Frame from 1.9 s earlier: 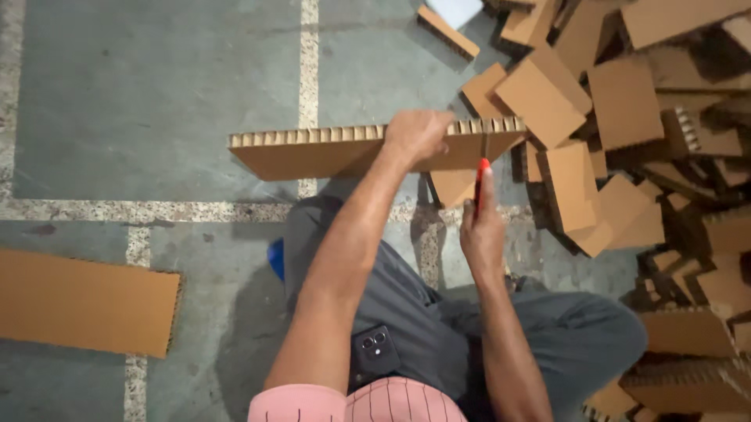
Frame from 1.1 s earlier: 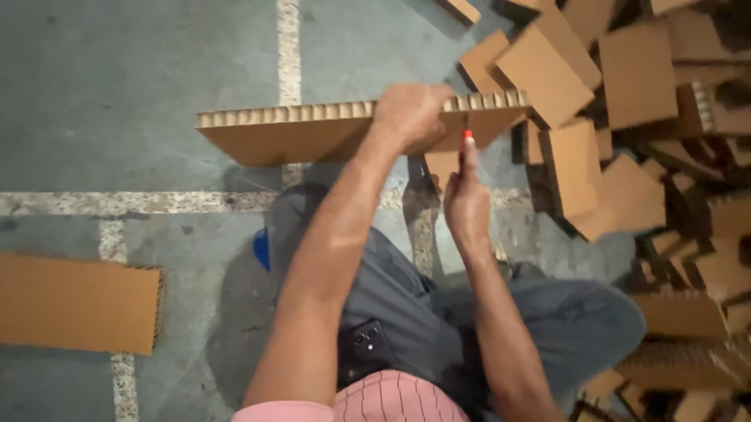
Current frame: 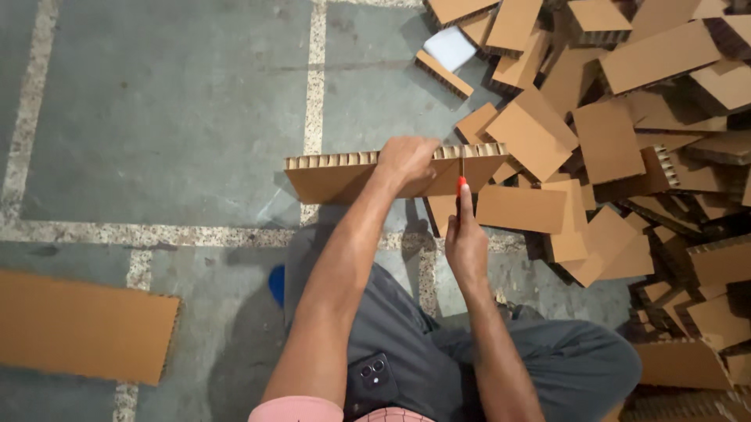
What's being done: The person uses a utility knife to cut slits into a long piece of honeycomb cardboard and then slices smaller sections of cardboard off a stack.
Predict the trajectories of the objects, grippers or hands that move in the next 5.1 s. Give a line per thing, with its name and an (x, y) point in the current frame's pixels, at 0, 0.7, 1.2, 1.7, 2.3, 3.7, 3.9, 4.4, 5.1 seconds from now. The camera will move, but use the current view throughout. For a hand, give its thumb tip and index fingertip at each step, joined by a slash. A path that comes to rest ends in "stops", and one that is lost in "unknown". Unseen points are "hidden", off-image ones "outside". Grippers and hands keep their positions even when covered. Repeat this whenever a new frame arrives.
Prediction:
red utility knife: (462, 188) (441, 216) (542, 219) (650, 231) (475, 215) (450, 196) (431, 224) (573, 240) (440, 205)
shorter honeycomb cardboard strip: (381, 173) (371, 174) (371, 178) (371, 179) (419, 181) (411, 184) (407, 188) (391, 195) (428, 184)
small cut cardboard block: hidden (477, 168) (588, 171) (573, 144) (573, 144) (573, 144) (573, 144) hidden hidden
small cut cardboard block: hidden hidden hidden hidden hidden hidden hidden (586, 145) (533, 158)
left hand: (430, 175)/(430, 153) (432, 173)/(435, 155) (407, 179)/(404, 155) (368, 187)/(363, 165) (411, 186)/(408, 168) (408, 183)/(411, 162) (406, 183)/(409, 165) (407, 192)/(408, 171) (409, 183)/(409, 171)
right hand: (455, 218)/(471, 184) (444, 232)/(447, 210) (530, 235)/(526, 235) (598, 218)/(598, 218) (460, 228)/(467, 218) (439, 226)/(453, 192) (429, 248)/(437, 214) (537, 238)/(578, 228) (434, 234)/(446, 200)

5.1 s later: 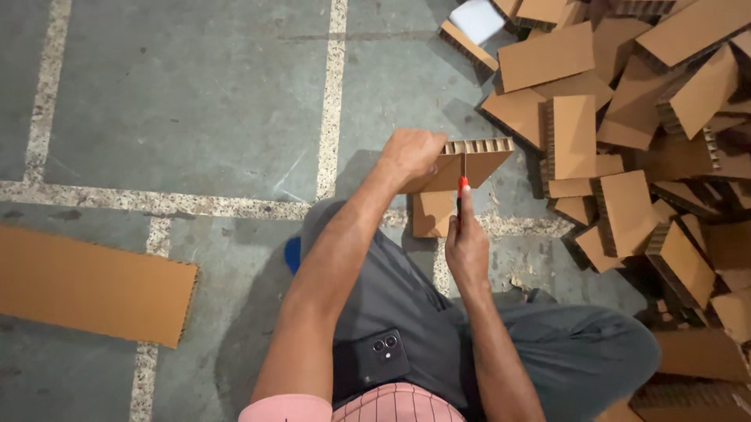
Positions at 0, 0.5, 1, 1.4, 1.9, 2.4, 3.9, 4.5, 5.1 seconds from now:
red utility knife: (464, 188) (443, 207) (587, 226) (469, 206) (454, 191) (456, 181) (532, 225) (500, 227) (489, 219)
shorter honeycomb cardboard strip: (452, 164) (441, 170) (444, 182) (455, 171) (456, 171) (453, 169) (415, 182) outside hidden
long honeycomb cardboard strip: (96, 287) (96, 287) (96, 287) (96, 287) (96, 287) (96, 287) (96, 287) (96, 287) outside
small cut cardboard block: hidden hidden (586, 254) (570, 249) stops
left hand: (431, 163)/(432, 149) (437, 157)/(436, 147) (437, 174)/(444, 158) (431, 175)/(433, 149) (438, 172)/(433, 146) (439, 173)/(432, 150) (418, 152)/(412, 122) (427, 52)/outside (146, 308)/(140, 324)
right hand: (455, 218)/(471, 183) (442, 229)/(449, 198) (554, 236)/(598, 223) (460, 234)/(481, 202) (446, 223)/(462, 186) (446, 218)/(463, 181) (512, 234)/(526, 218) (486, 245)/(500, 218) (466, 232)/(470, 218)

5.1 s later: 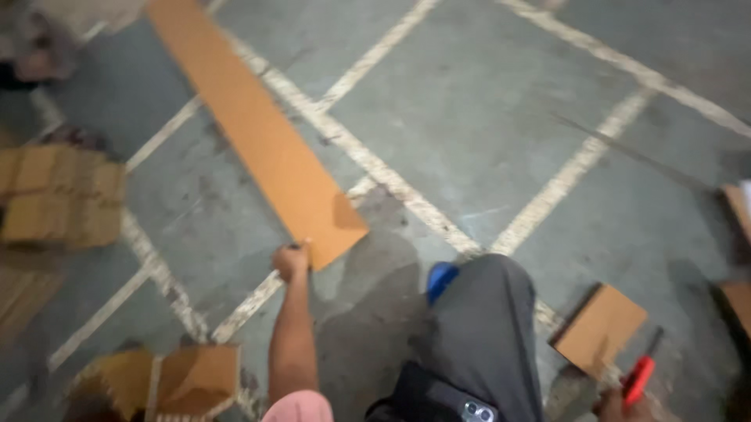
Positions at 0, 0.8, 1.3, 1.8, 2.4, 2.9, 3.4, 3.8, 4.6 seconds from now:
red utility knife: (640, 377) (534, 237) (605, 266) (670, 415) (674, 341) (676, 328) outside (682, 378) (668, 331)
long honeycomb cardboard strip: (258, 135) (355, 184) (365, 213) (478, 209) (485, 205) (494, 203) (467, 189) (478, 201) (491, 202)
left hand: (308, 239)/(295, 247) (464, 256)/(452, 259) (488, 273)/(492, 258) (633, 307)/(635, 283) (650, 303)/(654, 278) (656, 301)/(660, 280) (620, 280)/(638, 262) (635, 299)/(636, 275) (645, 297)/(645, 272)
right hand: (603, 371)/(614, 361) (508, 281)/(512, 245) (544, 300)/(556, 276) (641, 414)/(662, 409) (636, 364)/(685, 348) (639, 350)/(687, 333) outside/(711, 415) (655, 389)/(716, 383) (630, 353)/(679, 334)

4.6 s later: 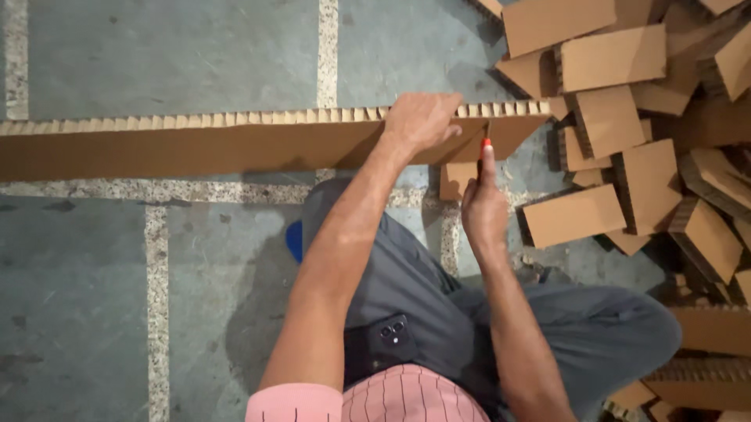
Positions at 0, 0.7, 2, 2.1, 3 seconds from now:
red utility knife: (486, 150) (618, 207) (616, 209) (665, 218) (493, 145)
long honeycomb cardboard strip: (270, 142) (235, 161) (235, 155) (240, 157) (269, 151)
small cut cardboard block: hidden hidden (590, 86) (641, 60) (641, 60)
left hand: (458, 134)/(447, 113) (418, 148)/(413, 127) (424, 144)/(425, 115) (420, 146)/(417, 122) (462, 140)/(457, 117)
right hand: (473, 185)/(493, 148) (585, 221)/(633, 201) (581, 207)/(610, 194) (624, 217)/(660, 212) (481, 182)/(504, 143)

